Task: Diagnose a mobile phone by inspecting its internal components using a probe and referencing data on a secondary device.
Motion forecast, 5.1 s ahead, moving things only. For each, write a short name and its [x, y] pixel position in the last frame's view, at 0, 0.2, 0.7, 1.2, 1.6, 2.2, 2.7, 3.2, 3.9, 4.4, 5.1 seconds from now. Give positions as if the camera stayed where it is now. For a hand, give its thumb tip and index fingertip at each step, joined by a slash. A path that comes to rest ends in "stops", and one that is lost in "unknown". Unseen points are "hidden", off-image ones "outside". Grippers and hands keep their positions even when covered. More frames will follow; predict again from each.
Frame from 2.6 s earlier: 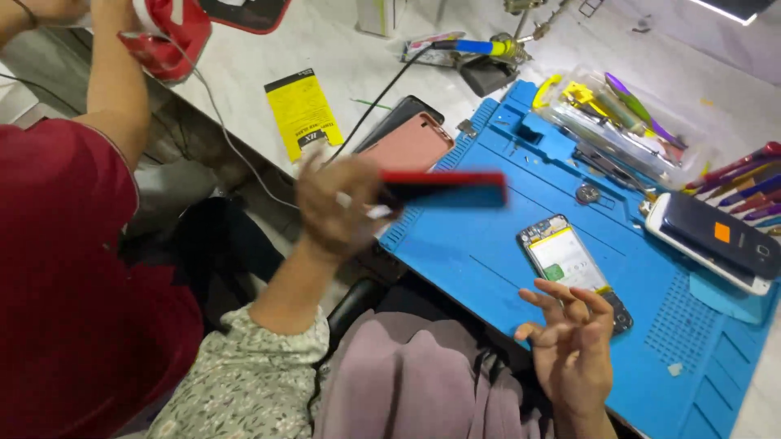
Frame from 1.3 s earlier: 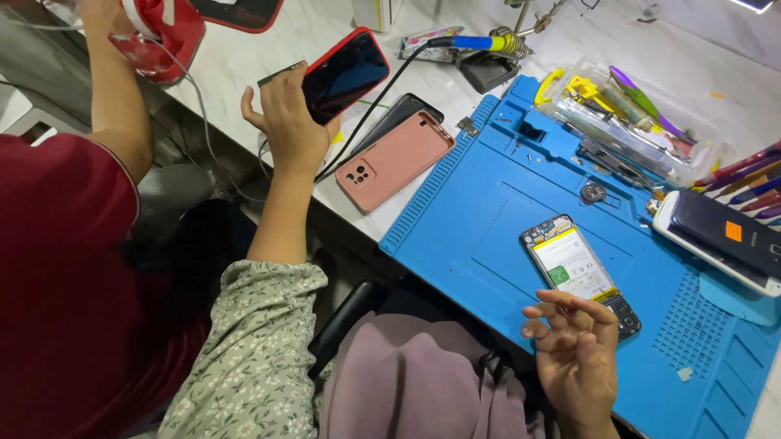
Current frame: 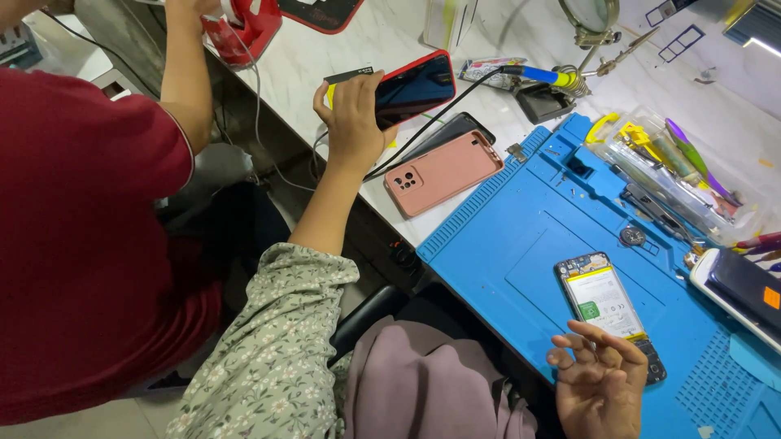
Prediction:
smartphone in red case: [408, 90] [407, 89] [407, 90] [408, 90] [407, 90] [409, 90] [408, 91] [408, 91] [408, 92] [409, 92] [389, 80]
left hand: [398, 124]/[379, 76] [397, 124]/[379, 76] [397, 124]/[378, 75] [398, 125]/[379, 76] [398, 124]/[378, 77] [397, 123]/[379, 77] [398, 123]/[378, 77] [397, 124]/[378, 76] [398, 124]/[379, 78] [397, 123]/[378, 77] [386, 104]/[345, 77]
right hand: [618, 368]/[608, 339] [616, 368]/[606, 338] [617, 369]/[606, 338] [615, 371]/[607, 341] [613, 371]/[605, 341] [614, 369]/[604, 340] [612, 372]/[602, 339] [613, 373]/[600, 342] [613, 375]/[598, 342] [612, 372]/[594, 343] [610, 371]/[589, 345]

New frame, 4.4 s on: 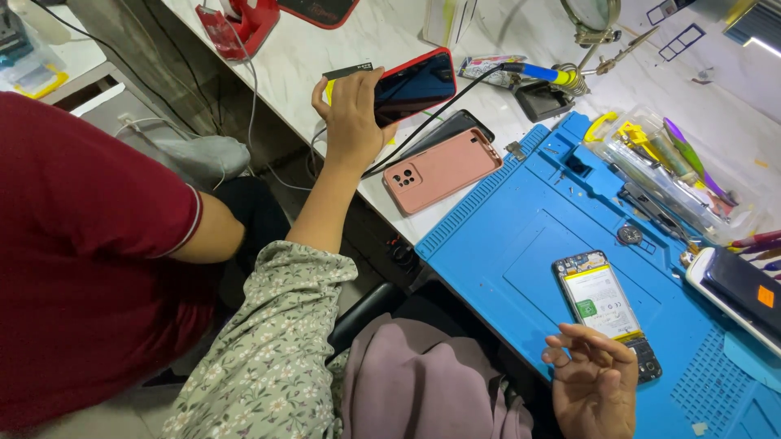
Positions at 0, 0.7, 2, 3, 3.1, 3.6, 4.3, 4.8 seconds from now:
smartphone in red case: [410, 88] [391, 76] [517, 306] [543, 310] [538, 311] [553, 312] stops
white charging cable: [250, 139] [254, 131] [334, 174] [323, 188] [321, 186] [328, 181] [330, 178] [321, 181]
left hand: [397, 120]/[379, 72] [387, 100]/[347, 71] [491, 321]/[517, 257] [484, 281]/[469, 271] [480, 280]/[456, 271] [477, 268]/[488, 260] [486, 275]/[498, 273] [473, 258]/[489, 268]
right hand: [612, 370]/[593, 341] [609, 369]/[588, 343] [509, 344]/[577, 299] [615, 334]/[599, 310] [610, 340]/[596, 315] [617, 332]/[601, 294] [618, 328]/[597, 295] [618, 334]/[602, 290]

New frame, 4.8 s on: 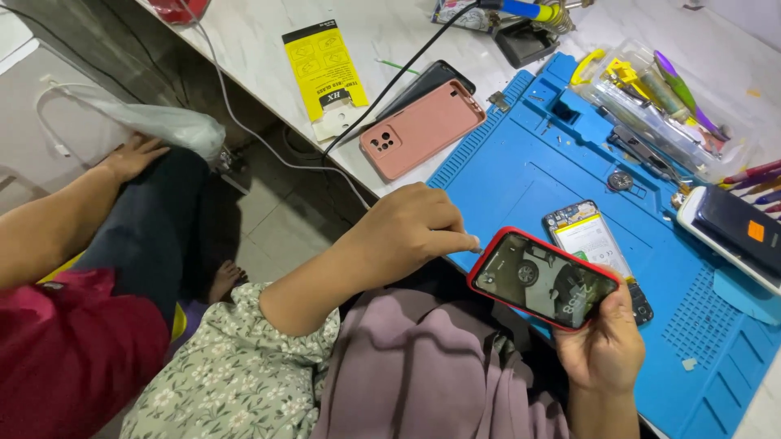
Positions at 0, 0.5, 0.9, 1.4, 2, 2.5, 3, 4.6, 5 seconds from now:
smartphone in red case: [543, 279] [547, 280] [544, 277] [536, 267] [532, 271] [531, 268] [531, 270] hidden [521, 288]
white charging cable: [281, 160] [270, 158] [269, 164] [316, 146] [322, 150] [319, 147] [305, 144] [237, 163] [243, 173]
left hand: [458, 230]/[477, 240] [459, 233]/[477, 249] [468, 241]/[471, 245] [476, 251]/[484, 215] [471, 235]/[485, 223] [475, 233]/[485, 228] [474, 231]/[479, 229] [443, 268]/[444, 276] [438, 264]/[451, 273]

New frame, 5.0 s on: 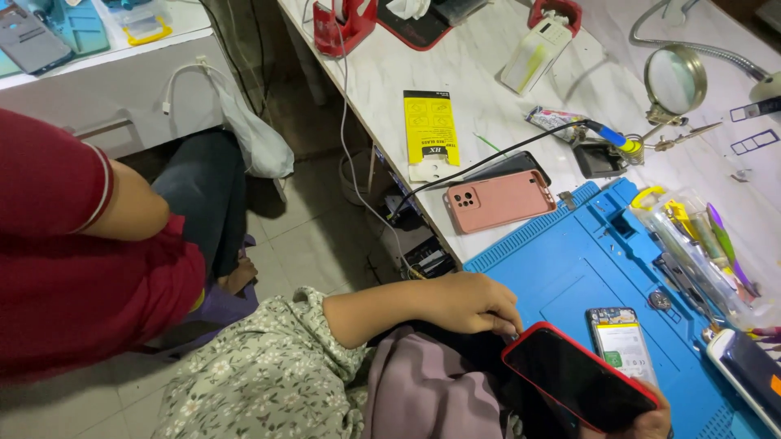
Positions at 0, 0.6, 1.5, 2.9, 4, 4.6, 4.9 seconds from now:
smartphone in red case: [580, 379] [583, 371] [620, 386] [598, 355] [600, 357] [592, 362] [593, 364]
white charging cable: [358, 191] [365, 187] [412, 189] [383, 199] [381, 193] stops
left hand: [508, 330]/[516, 342] [515, 322]/[520, 323] [440, 161]/[435, 152] [472, 291]/[511, 235] [552, 362]/[598, 320] [558, 355]/[597, 317] [557, 357]/[593, 318]
right hand: [652, 408]/[636, 383] [660, 413]/[647, 390] [686, 427]/[674, 401] [676, 407]/[663, 387] [669, 415]/[654, 381] [665, 417]/[649, 387] [665, 426]/[647, 394]

